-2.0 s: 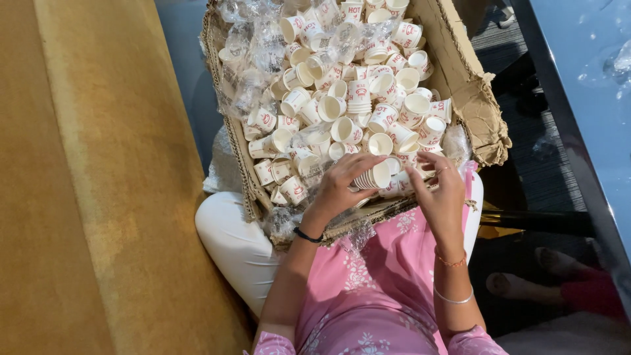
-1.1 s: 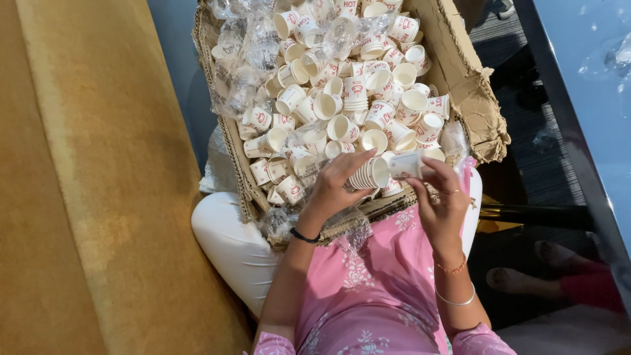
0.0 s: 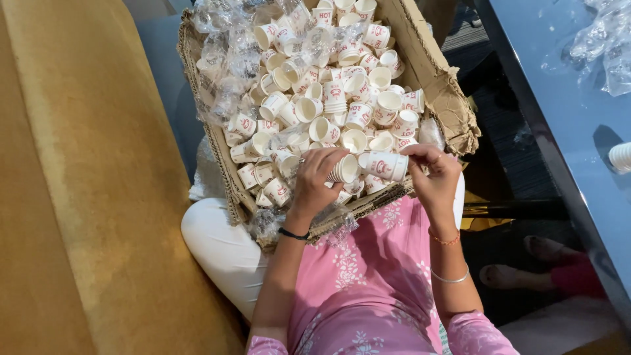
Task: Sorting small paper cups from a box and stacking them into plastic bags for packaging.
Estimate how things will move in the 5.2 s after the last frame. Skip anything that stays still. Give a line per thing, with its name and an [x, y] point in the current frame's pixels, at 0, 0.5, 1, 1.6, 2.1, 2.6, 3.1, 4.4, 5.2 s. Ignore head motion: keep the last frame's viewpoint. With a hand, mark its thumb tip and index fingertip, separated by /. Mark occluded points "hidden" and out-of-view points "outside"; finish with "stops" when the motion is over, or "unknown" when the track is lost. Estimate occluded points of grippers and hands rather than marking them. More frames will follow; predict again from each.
tall stack of paper cups: [341, 169] [344, 168] [341, 167] [339, 167] [336, 162] [338, 165] [350, 175] [356, 179] [346, 167]
white paper cup with red print: [359, 116] [359, 116] [359, 116] [368, 141] hidden hidden hidden hidden hidden
white paper cup with red print: hidden hidden hidden hidden hidden [383, 158] [372, 169] hidden hidden
left hand: [341, 177]/[346, 151] [346, 179]/[341, 143] [345, 180]/[339, 148] [347, 177]/[338, 144] [344, 173]/[330, 142] [352, 173]/[335, 143] [355, 187]/[363, 158] [357, 193]/[363, 159] [353, 180]/[345, 142]
right hand: [408, 159]/[407, 152] [407, 156]/[404, 143] [378, 124]/[375, 105] [384, 149]/[388, 136] [364, 166]/[367, 143] [391, 165]/[394, 145] [367, 186]/[374, 146] [382, 166]/[382, 162] [389, 158]/[390, 152]

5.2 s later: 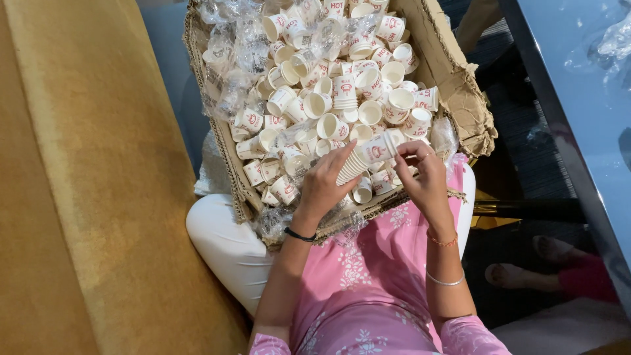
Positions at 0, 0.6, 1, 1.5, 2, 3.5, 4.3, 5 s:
tall stack of paper cups: [353, 166] [358, 169] [356, 169] [360, 171] [358, 169] [363, 172] [362, 170] [374, 184]
white paper cup with red print: hidden [392, 148] [390, 148] [380, 160] hidden hidden hidden hidden
white paper cup with red print: hidden hidden hidden hidden [406, 164] [389, 166] hidden hidden
left hand: [360, 178]/[353, 140] [367, 181]/[364, 149] [364, 181]/[361, 147] [367, 186]/[363, 149] [356, 183]/[363, 151] [356, 191]/[364, 155] [353, 188]/[363, 154] [374, 196]/[374, 162]
right hand: [397, 157]/[398, 151] [407, 152]/[404, 141] [395, 161]/[396, 148] [385, 175]/[386, 158] [419, 158]/[420, 151] [400, 180]/[406, 175] [404, 168]/[403, 157] [402, 177]/[406, 149]

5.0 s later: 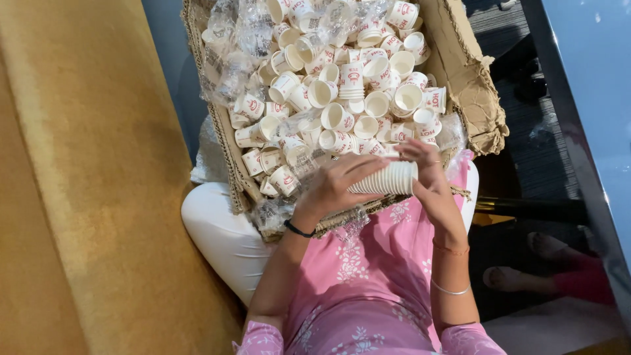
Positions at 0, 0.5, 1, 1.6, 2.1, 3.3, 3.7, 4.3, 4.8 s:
tall stack of paper cups: [381, 178] [413, 183] [435, 177] [451, 170] [476, 168] [420, 187] [428, 196] [413, 189] [405, 181]
clear plastic sleeve: hidden [287, 129] [290, 118] [359, 106] [367, 109] [369, 124] [382, 127] [387, 135] [390, 160]
left hand: [380, 191]/[384, 156] [302, 136]/[243, 112] [268, 126]/[273, 130] [326, 107]/[311, 97] [387, 134]/[378, 127] [380, 155]/[373, 156] [378, 163]/[373, 167] [383, 168]/[377, 165] [403, 202]/[395, 196]
right hand: [410, 173]/[416, 144] [436, 179]/[416, 157] [457, 186]/[444, 155] [470, 184]/[454, 154] [493, 182]/[484, 154] [439, 192]/[429, 173] [443, 194]/[412, 157] [418, 199]/[418, 172] [416, 193]/[433, 173]

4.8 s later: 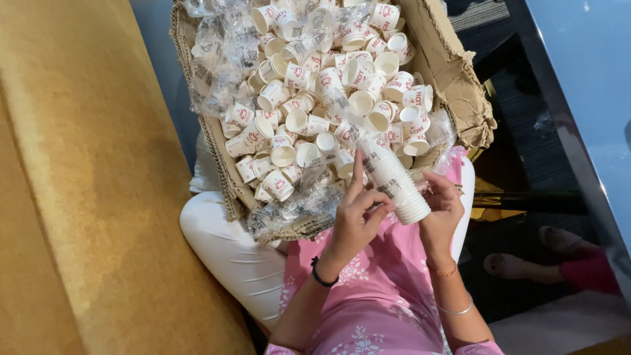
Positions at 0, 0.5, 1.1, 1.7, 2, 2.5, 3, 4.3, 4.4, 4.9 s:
tall stack of paper cups: [395, 182] [398, 181] [401, 170] [393, 169] [409, 165] [407, 166] [401, 176] [415, 171] [422, 167] [436, 170]
clear plastic sleeve: [380, 163] [389, 164] [396, 158] [390, 164] [407, 159] [407, 164] [401, 176] [415, 171] [422, 167] [436, 170]
left hand: [393, 203]/[386, 198] [397, 212]/[389, 207] [411, 219]/[402, 216] [415, 212]/[409, 209] [423, 226]/[416, 223] [411, 206]/[388, 183] [411, 233]/[404, 238] [411, 207]/[422, 183] [416, 207]/[433, 185] [418, 217]/[436, 202]
right hand: [408, 194]/[424, 173] [394, 197]/[407, 172] [403, 196]/[421, 172] [408, 199]/[420, 179] [416, 190]/[435, 185] [419, 193]/[433, 189] [412, 196]/[425, 195] [420, 197]/[443, 184] [423, 199]/[456, 184] [442, 213]/[444, 177]

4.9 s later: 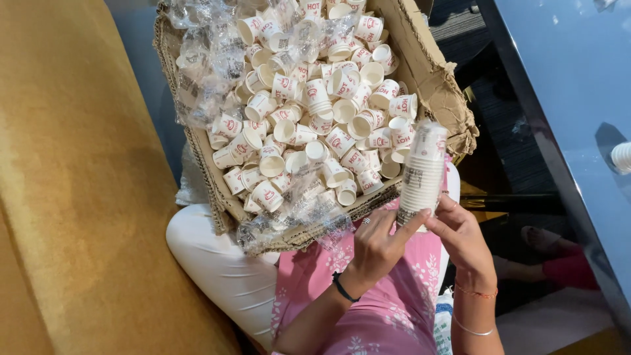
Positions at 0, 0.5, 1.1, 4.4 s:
tall stack of paper cups: [422, 176] [629, 208] outside hidden
clear plastic sleeve: [422, 176] [629, 208] outside hidden
left hand: [406, 223]/[423, 208] [393, 230]/[392, 212] [302, 206]/[297, 191] [197, 258]/[208, 251]
right hand: [429, 218]/[430, 183] [587, 206]/outside outside [556, 207]/[564, 208]

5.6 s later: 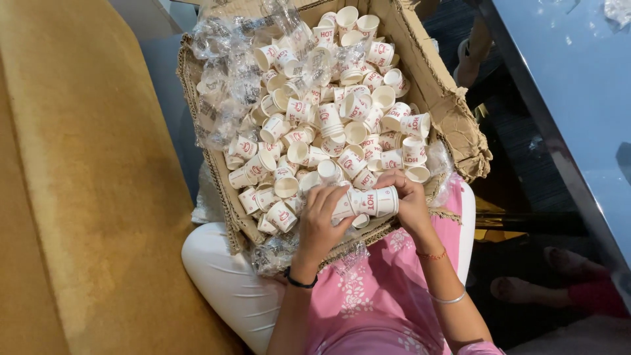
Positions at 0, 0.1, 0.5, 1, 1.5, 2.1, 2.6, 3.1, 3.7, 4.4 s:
short stack of paper cups: [347, 204] [354, 208] [348, 203] [346, 209] [346, 210] [341, 200] [336, 202] [342, 205] [351, 210] [331, 203]
white paper cup with red print: [383, 201] [380, 204] [381, 200] [366, 208] hidden hidden hidden hidden hidden hidden
white paper cup with red print: hidden hidden hidden hidden hidden [350, 154] [358, 166] [362, 192] hidden hidden
left hand: [355, 216]/[349, 187] [353, 218]/[349, 189] [355, 216]/[348, 181] [364, 222]/[352, 183] [369, 226]/[345, 189] [355, 206]/[338, 192] [351, 206]/[333, 183] [358, 211]/[340, 177] [368, 223]/[352, 183] [342, 200]/[329, 181]
right hand: [374, 199]/[375, 190] [373, 201]/[372, 192] [374, 196]/[376, 184] [372, 196]/[373, 189] [379, 190]/[382, 173] [366, 173]/[366, 156] [372, 162]/[371, 154] [367, 180]/[363, 175] [359, 191]/[360, 189] [372, 176]/[367, 169]

